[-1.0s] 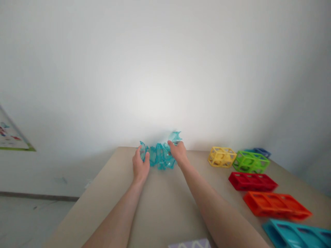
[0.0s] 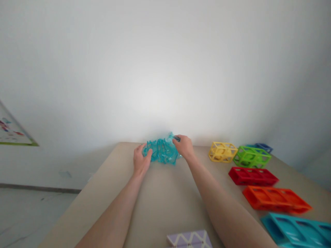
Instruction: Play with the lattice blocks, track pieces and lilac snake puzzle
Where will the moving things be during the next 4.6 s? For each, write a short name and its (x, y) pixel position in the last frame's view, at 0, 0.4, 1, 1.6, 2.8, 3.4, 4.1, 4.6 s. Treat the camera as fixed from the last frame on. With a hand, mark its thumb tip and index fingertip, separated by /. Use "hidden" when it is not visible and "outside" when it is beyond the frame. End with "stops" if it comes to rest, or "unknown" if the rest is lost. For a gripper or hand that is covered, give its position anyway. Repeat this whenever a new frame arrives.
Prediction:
translucent teal curved track pieces: (173, 143) (172, 141) (169, 137) (172, 145) hidden hidden hidden hidden
lilac snake puzzle: (190, 240) (190, 240) (190, 240) (190, 240) (177, 181) (175, 173) (173, 176) (173, 176)
left hand: (150, 149)/(147, 144) (152, 150)/(149, 143) (166, 159)/(165, 147) (149, 148)/(147, 144) (177, 172)/(169, 164) (182, 182)/(176, 167) (181, 180)/(176, 169) (179, 177)/(175, 169)
right hand: (174, 140)/(173, 138) (173, 139)/(172, 138) (172, 133)/(169, 137) (171, 141)/(173, 142) (184, 188)/(184, 171) (183, 185)/(184, 187) (183, 186)/(186, 192) (182, 193)/(182, 189)

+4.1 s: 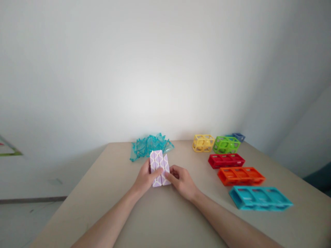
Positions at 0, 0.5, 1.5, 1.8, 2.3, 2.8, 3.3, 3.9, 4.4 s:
lilac snake puzzle: (160, 168) (159, 168) (154, 167) (153, 167) (152, 163) (154, 167) (154, 167) (159, 173) (163, 194)
left hand: (162, 168)/(160, 160) (161, 166)/(158, 160) (158, 165)/(149, 160) (155, 159)/(150, 158) (162, 166)/(159, 161) (166, 172)/(161, 167) (164, 168)/(160, 162) (159, 167)/(159, 162) (165, 168)/(164, 174)
right hand: (164, 173)/(168, 179) (163, 178)/(165, 176) (165, 169)/(163, 183) (159, 184)/(164, 183) (162, 177)/(162, 178) (164, 181)/(167, 188) (168, 176)/(171, 187) (169, 178)/(166, 195) (166, 172)/(170, 188)

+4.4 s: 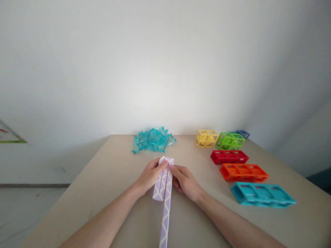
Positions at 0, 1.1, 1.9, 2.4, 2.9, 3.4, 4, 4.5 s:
lilac snake puzzle: (165, 186) (178, 167) (168, 174) (162, 161) (183, 152) (190, 154) (196, 153) (212, 158)
left hand: (168, 161)/(167, 167) (168, 166)/(168, 168) (167, 168)/(172, 184) (163, 159)/(162, 164) (164, 158)/(163, 172) (165, 161)/(169, 157) (170, 163)/(168, 168) (165, 160)/(170, 165)
right hand: (169, 165)/(173, 181) (175, 162)/(175, 171) (179, 161)/(166, 163) (162, 182)/(162, 177) (167, 173)/(168, 167) (180, 162)/(178, 160) (180, 159)/(181, 157) (178, 159)/(181, 156)

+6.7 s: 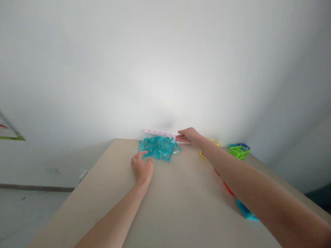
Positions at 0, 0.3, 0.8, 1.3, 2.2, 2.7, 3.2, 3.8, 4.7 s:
red lattice block: (218, 173) (218, 173) (233, 169) (233, 166) (233, 166) (233, 166) (233, 166) (217, 165) (237, 184)
orange lattice block: (229, 189) (229, 189) (236, 179) (245, 176) (245, 176) (245, 176) (245, 176) (225, 178) (226, 183)
light blue lattice block: (247, 211) (247, 211) (241, 192) (249, 189) (249, 189) (249, 189) (249, 189) (240, 190) (278, 190)
green lattice block: (239, 153) (239, 153) (239, 153) (234, 153) (207, 178) (209, 181) (210, 187) stops
yellow lattice block: (209, 148) (209, 148) (209, 148) (209, 148) (192, 172) (185, 185) (184, 183) (185, 191) (206, 218)
left hand: (148, 159)/(147, 152) (147, 158)/(146, 153) (146, 158)/(145, 153) (146, 158)/(147, 153) (177, 177)/(177, 160) (179, 172)/(182, 167) (175, 172)/(177, 168) (176, 178)/(181, 171) (194, 190)/(193, 186)
right hand: (183, 125)/(182, 126) (230, 173)/(224, 162) (239, 194)/(233, 172) (227, 153)/(233, 146) (202, 183)/(192, 160) (198, 165)/(203, 174) (203, 161)/(205, 161) (216, 168)/(212, 162) (212, 212)/(207, 185)

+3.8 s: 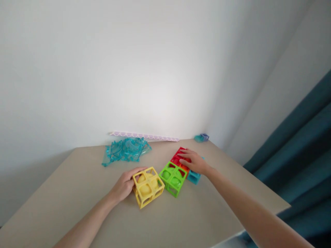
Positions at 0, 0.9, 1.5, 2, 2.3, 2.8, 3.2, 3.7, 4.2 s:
red lattice block: (178, 156) (169, 172) stops
orange lattice block: (185, 166) (175, 171) stops
green lattice block: (173, 178) (173, 178) (174, 185) (168, 209) (163, 212) (167, 213) (167, 212) (164, 211) (155, 216)
yellow lattice block: (148, 187) (156, 208) (194, 193) (194, 205) (191, 210) (190, 209) (189, 210) (180, 212) (181, 223)
yellow two-cell lattice block: hidden hidden hidden hidden hidden hidden hidden (203, 212) (167, 181)
left hand: (142, 176)/(148, 169) (154, 184)/(154, 181) (175, 177)/(179, 167) (168, 207)/(171, 187) (161, 209)/(163, 188) (189, 242)/(187, 189) (180, 234)/(185, 190) (173, 238)/(174, 180) (141, 175)/(148, 159)
right hand: (180, 158)/(177, 154) (165, 200)/(166, 177) (201, 181)/(202, 173) (194, 189)/(191, 175) (191, 192)/(190, 176) (187, 230)/(188, 184) (194, 233)/(187, 193) (203, 235)/(193, 196) (158, 204)/(162, 169)

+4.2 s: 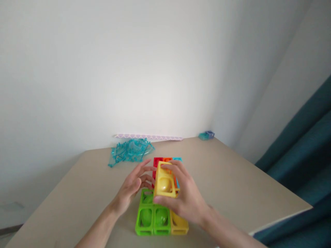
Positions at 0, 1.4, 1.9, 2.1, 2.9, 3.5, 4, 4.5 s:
red lattice block: (157, 164) (159, 172) (156, 165) (149, 170) (149, 163) (147, 163) (137, 169) (137, 169)
orange lattice block: (168, 160) (169, 175) (164, 171) (160, 174) (157, 169) (157, 164) (153, 169) (153, 169)
light blue lattice block: (178, 161) (182, 181) (174, 178) (170, 178) (170, 177) (167, 170) (159, 170) (159, 170)
green lattice block: (154, 215) (151, 211) (136, 217) (150, 220) (153, 216) (152, 220) (150, 220) (147, 216)
yellow lattice block: (179, 223) (173, 210) (156, 215) (173, 221) (177, 216) (175, 217) (175, 208) (173, 202)
yellow two-cell lattice block: (165, 180) (122, 207) (107, 208) (123, 205) (130, 217) (129, 220) (128, 216) (127, 217)
green and yellow two-cell lattice block: hidden hidden hidden hidden hidden hidden (166, 226) (198, 219)
left hand: (141, 175)/(148, 159) (147, 230)/(153, 205) (132, 234)/(139, 210) (150, 241)/(153, 212) (172, 197)/(175, 175) (166, 191)/(171, 173) (164, 201)/(178, 206) (164, 197)/(174, 203)
right hand: (156, 203)/(161, 169) (170, 165)/(166, 157) (170, 160)/(172, 156) (169, 160)/(166, 157) (152, 163)/(149, 164) (164, 237)/(167, 214) (165, 234)/(159, 237) (203, 222)/(196, 221)

